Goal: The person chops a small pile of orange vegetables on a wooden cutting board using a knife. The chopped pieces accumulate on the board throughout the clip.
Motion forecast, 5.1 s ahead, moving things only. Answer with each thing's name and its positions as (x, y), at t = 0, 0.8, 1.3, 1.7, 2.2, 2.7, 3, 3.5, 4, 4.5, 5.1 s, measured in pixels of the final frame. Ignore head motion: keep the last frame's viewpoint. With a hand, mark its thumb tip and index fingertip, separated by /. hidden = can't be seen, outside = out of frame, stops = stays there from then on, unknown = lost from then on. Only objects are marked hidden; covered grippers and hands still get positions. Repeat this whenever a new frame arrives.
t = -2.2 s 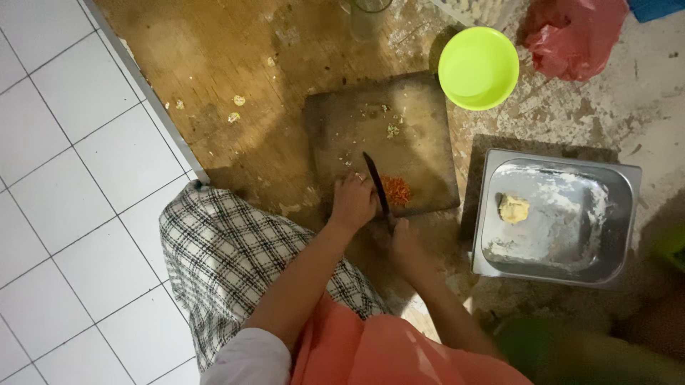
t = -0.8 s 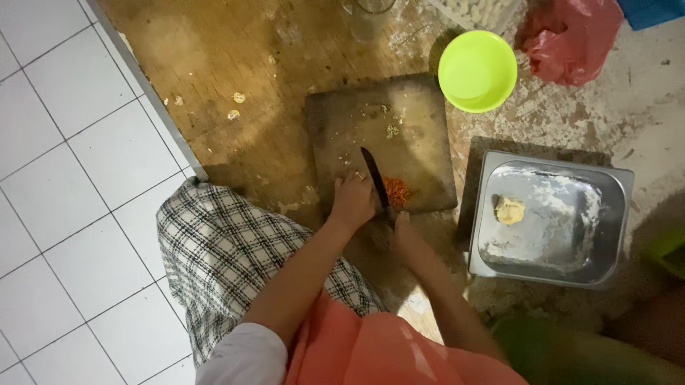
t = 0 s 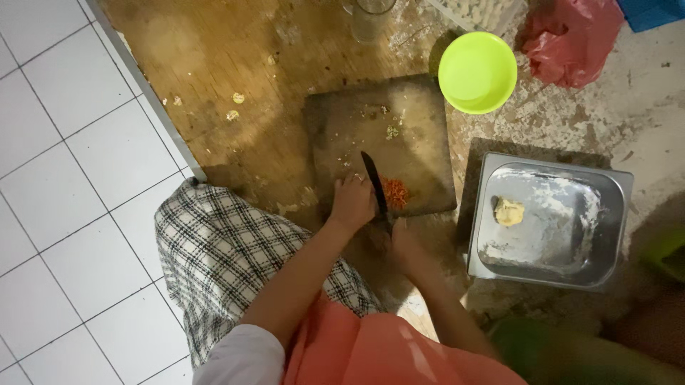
dark-bladed kitchen knife: (379, 190) (381, 182) (413, 189) (406, 186) (394, 185) (383, 188) (379, 184) (382, 182) (384, 179) (417, 182) (417, 185)
left hand: (369, 199)/(367, 186) (367, 198)/(373, 183) (376, 195)/(378, 182) (371, 199)/(382, 178) (373, 196)/(379, 184) (368, 201)/(375, 188) (370, 198)/(375, 191) (372, 198)/(374, 189) (372, 197)/(378, 188) (372, 202)/(383, 192) (384, 206)/(385, 194)
right hand: (391, 236)/(397, 224) (391, 223)/(399, 219) (410, 227)/(422, 228) (406, 231)/(417, 236) (401, 230)/(413, 222) (399, 232)/(403, 234) (392, 228)/(396, 226) (396, 223)/(402, 219) (402, 211)/(408, 211) (415, 222)/(427, 220) (412, 226)/(423, 228)

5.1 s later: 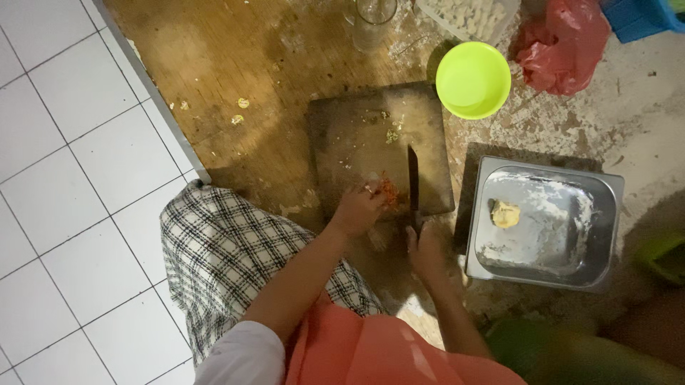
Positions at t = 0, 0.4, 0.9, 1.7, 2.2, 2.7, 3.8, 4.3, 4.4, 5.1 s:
dark-bladed kitchen knife: (414, 188) (404, 187) (396, 181) (404, 188) (411, 189) (392, 194) (389, 186) (386, 187) (383, 190) (379, 186)
left hand: (382, 208)/(383, 197) (380, 208)/(386, 197) (383, 188)/(385, 181) (377, 193)/(381, 186) (370, 188)/(384, 169) (360, 195)/(375, 185) (363, 196)/(371, 182) (373, 196)/(374, 186) stops
right hand: (409, 229)/(421, 230) (400, 225)/(419, 213) (397, 226)/(406, 218) (405, 227)/(423, 216) (411, 231)/(419, 232) (398, 232)/(405, 230) (407, 220)/(414, 221) (398, 226)/(406, 225) (389, 231)/(396, 230) (381, 224)/(387, 224)

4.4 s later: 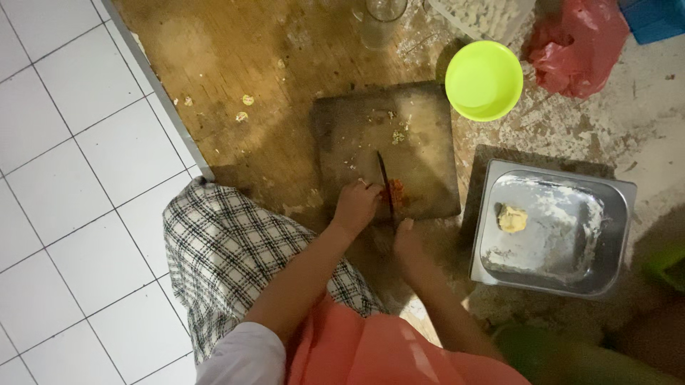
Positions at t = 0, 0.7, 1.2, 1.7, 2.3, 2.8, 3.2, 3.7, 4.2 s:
dark-bladed kitchen knife: (389, 190) (384, 186) (383, 185) (385, 183) (389, 183) (386, 188) (386, 191) (414, 191) (400, 193)
left hand: (377, 195)/(378, 189) (376, 194)/(380, 190) (373, 198)/(377, 192) (373, 197)/(378, 188) (379, 205)/(381, 187) (380, 201)/(379, 192) (378, 204)/(376, 189) (375, 197)/(380, 185) (364, 198)/(385, 173)
right hand: (393, 231)/(401, 231) (385, 224)/(392, 224) (387, 227)/(394, 226) (390, 224)/(397, 222) (398, 222)/(405, 218) (396, 232)/(405, 221) (395, 225)/(397, 230) (410, 232)/(424, 235) (405, 234)/(412, 230)

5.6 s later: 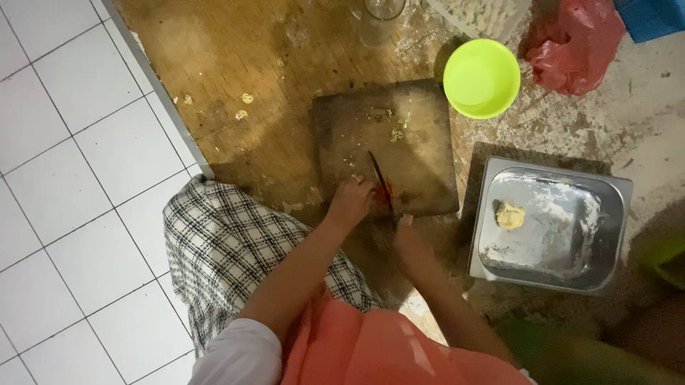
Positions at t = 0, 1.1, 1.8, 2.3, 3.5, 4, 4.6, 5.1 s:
dark-bladed kitchen knife: (384, 188) (380, 184) (387, 183) (395, 184) (405, 180) (423, 188) (417, 184) (385, 184)
pile of chopped orange vegetables: (382, 194) (382, 194) (382, 194) (386, 194) (387, 186) stops
left hand: (366, 198)/(371, 184) (372, 196)/(373, 190) (374, 197)/(377, 191) (371, 198)/(384, 184) (365, 191)/(368, 177) (397, 201)/(400, 190) (396, 200)/(404, 187) (350, 173)/(347, 167)
right hand: (398, 235)/(407, 229) (387, 228)/(402, 214) (396, 222)/(407, 218) (400, 226)/(415, 217) (409, 222)/(423, 224) (420, 228)/(436, 214) (416, 225)/(424, 228) (388, 220)/(399, 220)

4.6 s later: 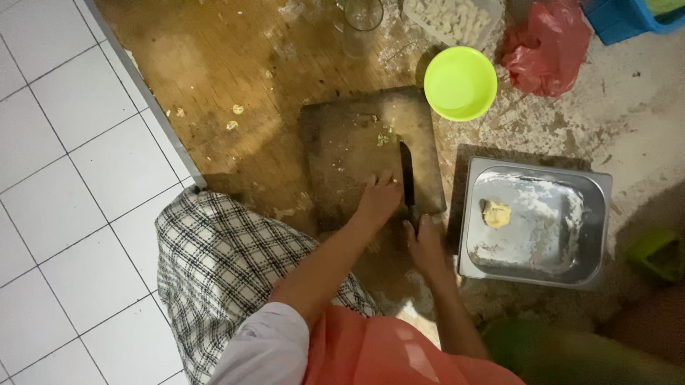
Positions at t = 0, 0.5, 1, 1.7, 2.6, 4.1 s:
dark-bladed kitchen knife: (408, 185) (376, 186) (363, 201) (374, 188) (369, 187) (397, 186)
left hand: (388, 202)/(395, 189) (341, 177)/(338, 171) (340, 184)/(342, 179) (364, 195)/(362, 190) (358, 197)/(357, 193) (374, 202)/(377, 191)
right hand: (409, 225)/(417, 228) (380, 221)/(391, 222) (373, 238)/(385, 239) (382, 229)/(394, 228) (378, 220)/(381, 226) (398, 227)/(410, 229)

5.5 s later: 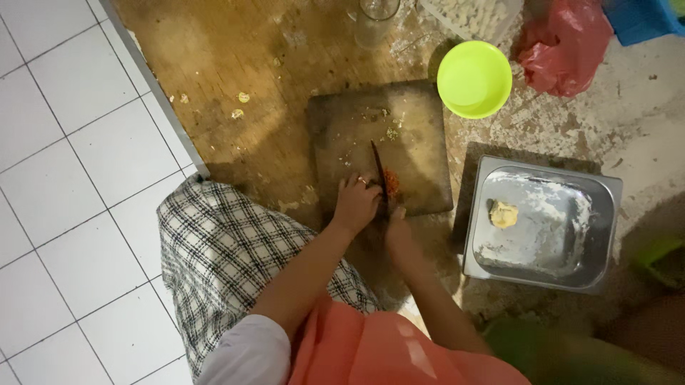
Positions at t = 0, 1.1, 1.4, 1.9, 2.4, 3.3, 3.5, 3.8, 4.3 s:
dark-bladed kitchen knife: (382, 181) (384, 191) (386, 184) (383, 187) (408, 185) (386, 187) (384, 188) (378, 185) (377, 184)
right hand: (399, 209)/(385, 222) (391, 227)/(392, 237) (396, 221)/(400, 228) (388, 229)/(395, 232) (405, 224)/(419, 224) (394, 226)/(406, 224) (398, 231)/(403, 225) (388, 230)/(391, 228) (384, 228)/(387, 227)

